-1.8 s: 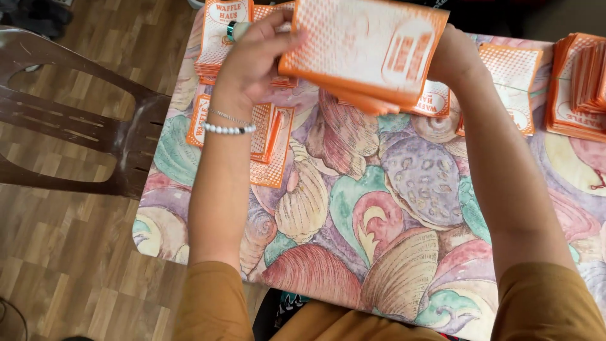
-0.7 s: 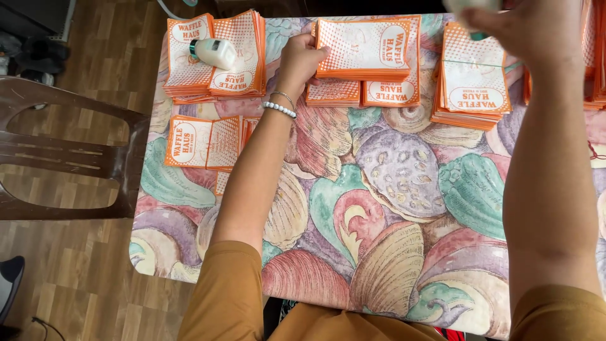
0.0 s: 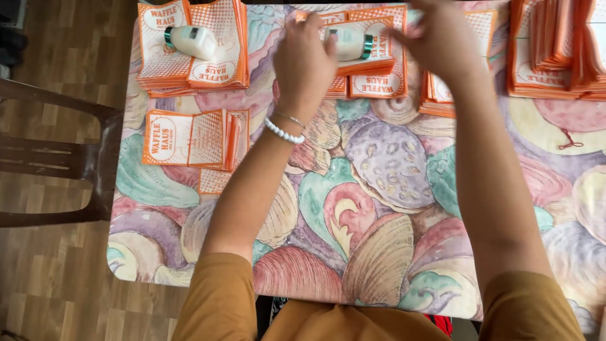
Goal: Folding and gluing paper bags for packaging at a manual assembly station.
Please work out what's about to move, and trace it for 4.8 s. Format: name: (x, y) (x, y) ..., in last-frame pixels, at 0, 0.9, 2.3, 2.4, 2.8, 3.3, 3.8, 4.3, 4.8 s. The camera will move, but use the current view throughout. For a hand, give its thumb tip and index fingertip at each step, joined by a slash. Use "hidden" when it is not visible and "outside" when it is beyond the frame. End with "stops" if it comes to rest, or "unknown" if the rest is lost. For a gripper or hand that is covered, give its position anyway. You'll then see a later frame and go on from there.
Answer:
banded bundle of orange and white paper bags: (458, 71) (491, 113) (435, 226) (434, 225) (431, 224) (416, 217) (406, 221) (419, 242) (411, 238)
left hand: (332, 38)/(319, 26) (443, 133)/(451, 86) (446, 282)/(417, 166) (446, 282)/(416, 164) (441, 285)/(413, 159) (417, 266)/(371, 149) (398, 216)/(402, 158) (364, 228)/(403, 149) (418, 209)/(403, 193)
right hand: (385, 31)/(406, 4) (494, 134)/(540, 91) (431, 259)/(438, 198) (432, 257)/(441, 201) (431, 261)/(452, 210) (450, 261)/(459, 228) (441, 233)/(459, 225) (451, 225)/(466, 220) (447, 226)/(441, 198)

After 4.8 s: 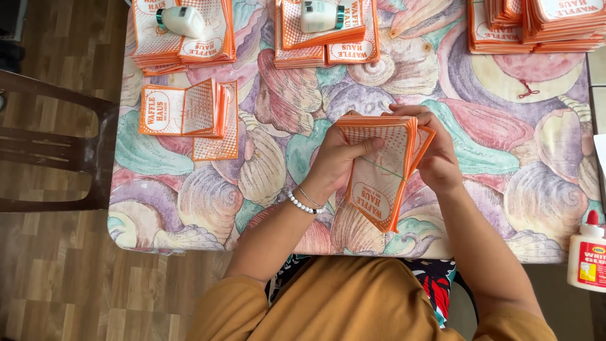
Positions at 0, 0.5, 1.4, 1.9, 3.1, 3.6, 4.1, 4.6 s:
banded bundle of orange and white paper bags: (382, 169) (366, 135) (370, 163) (354, 190) (371, 204) (373, 206) (373, 192) (372, 188)
thin green rubber band: (383, 170) (371, 137) (374, 157) (348, 191) (373, 206) (368, 207) (370, 196) (369, 192)
left hand: (387, 142)/(373, 130) (360, 119)/(341, 121) (337, 197)/(341, 154) (330, 209)/(330, 200) (353, 259)/(363, 207) (365, 286)/(371, 213) (359, 210)/(370, 199) (358, 212)/(372, 191)
right hand: (414, 158)/(408, 134) (390, 147)/(409, 109) (408, 164)/(411, 159) (372, 200)/(411, 172) (379, 204)/(394, 202) (389, 203)/(377, 201) (374, 198)/(381, 197) (372, 205)/(376, 193)

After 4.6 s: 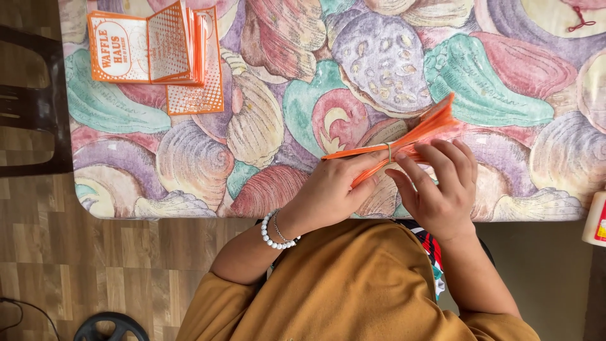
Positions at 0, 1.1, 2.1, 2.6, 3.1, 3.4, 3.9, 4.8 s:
banded bundle of orange and white paper bags: (393, 147) (440, 114) (463, 100) (431, 115) (430, 106) (436, 108) (429, 110) (490, 110)
small loose stack of orange and white paper bags: hidden hidden (602, 131) (551, 123) (577, 131) stops
thin green rubber band: (389, 152) (438, 111) (448, 114) (453, 116) (467, 113) (461, 105) (463, 103) hidden
left hand: (376, 175)/(395, 150) (380, 107)/(406, 84) (398, 105)/(413, 106) (379, 111)/(391, 98) (394, 107)/(390, 67) (405, 106)/(397, 61) (401, 111)/(394, 73) (467, 131)/(470, 92)
right hand: (390, 166)/(397, 152) (486, 121)/(489, 120) outside (556, 125)/outside (441, 121)/(503, 60) (463, 115)/(507, 85) (461, 111)/(490, 92) (482, 123)/(511, 78)

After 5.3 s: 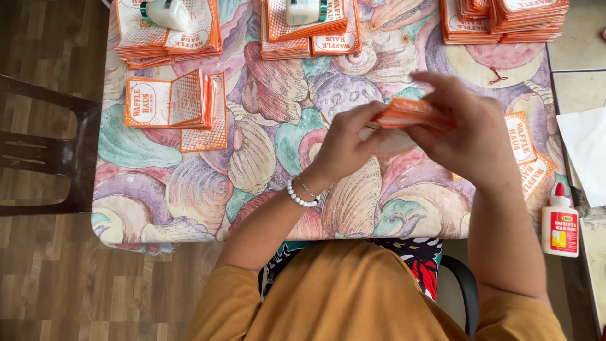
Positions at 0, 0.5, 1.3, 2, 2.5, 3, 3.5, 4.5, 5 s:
banded bundle of orange and white paper bags: (407, 118) (368, 141) (378, 139) (380, 149) (377, 137) (356, 137) (326, 138) (339, 134) (342, 147)
thin green rubber band: hidden hidden (359, 135) (360, 152) (359, 140) (386, 133) (411, 126) (411, 126) hidden
left hand: (394, 128)/(394, 111) (364, 140)/(311, 80) (353, 150)/(328, 104) (349, 151)/(340, 114) (354, 141)/(353, 140) (326, 141)/(327, 135) (297, 149)/(280, 109) (332, 152)/(318, 115) (317, 150)/(306, 160)
right hand: (405, 124)/(425, 74) (384, 153)/(394, 145) (403, 150)/(438, 108) (405, 154)/(408, 124) (361, 148)/(371, 148) (407, 127)/(407, 129) (361, 142)/(382, 89) (356, 140)/(356, 134) (429, 130)/(425, 130)

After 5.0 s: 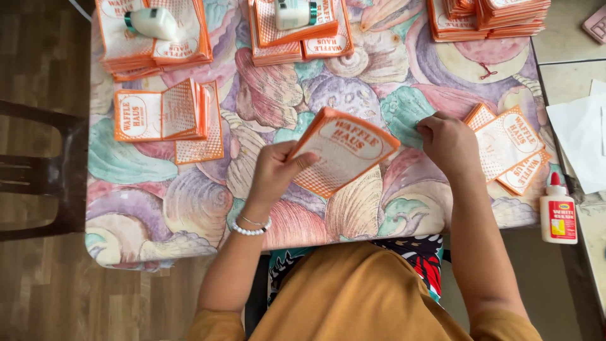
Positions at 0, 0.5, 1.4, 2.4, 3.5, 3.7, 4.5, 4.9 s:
banded bundle of orange and white paper bags: (343, 152) (370, 198) (357, 198) (346, 197) (337, 215) (349, 215) (352, 172) (371, 168)
thin green rubber band: hidden hidden hidden hidden (377, 183) (380, 177) (393, 156) (419, 149)
left hand: (318, 156)/(307, 166) (342, 196)/(339, 187) (340, 203)/(337, 202) (331, 202)/(327, 204) (328, 220)/(323, 215) (339, 222)/(332, 216) (332, 184)/(327, 168) (370, 193)/(361, 146)
right hand: (425, 128)/(421, 128) (358, 195)/(358, 188) (347, 206)/(348, 189) (352, 200)/(362, 202) (395, 180)/(391, 187) (387, 195)/(370, 190) (378, 173)/(383, 137) (389, 179)/(405, 136)

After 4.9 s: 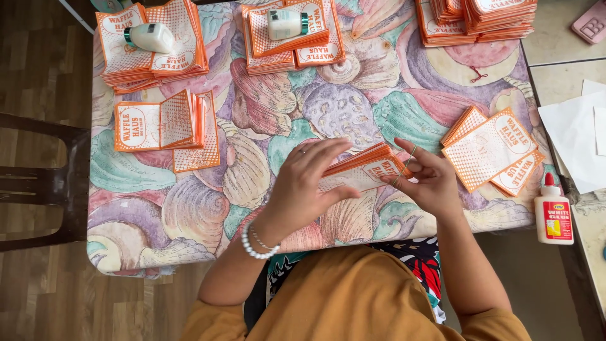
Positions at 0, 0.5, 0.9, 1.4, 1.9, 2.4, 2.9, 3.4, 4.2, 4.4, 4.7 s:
banded bundle of orange and white paper bags: (365, 171) (420, 184) (396, 181) (385, 179) (365, 173) (370, 169) (372, 161) (376, 154) (374, 157) (375, 155) (366, 140)
thin green rubber band: (413, 152) (422, 153) (432, 155) (416, 144) (367, 134) (376, 131) hidden hidden (347, 149) (368, 160) (373, 158)
left hand: (363, 195)/(353, 150) (427, 189)/(407, 170) (364, 175)/(339, 185) (346, 167)/(328, 174) (328, 142)/(324, 174) (352, 156)/(332, 157) (355, 157)/(363, 145) (348, 143)/(350, 138) (344, 163)/(331, 164) (356, 172)/(337, 136) (352, 138)/(352, 148)
right hand: (384, 182)/(398, 139) (407, 187)/(406, 162) (414, 185)/(412, 139) (408, 187)/(403, 134) (389, 170)/(376, 122) (389, 172)/(383, 120) (388, 168)/(385, 142) (378, 155)/(380, 137) (389, 150)/(393, 145) (389, 150)/(393, 143) (409, 143)/(428, 101)

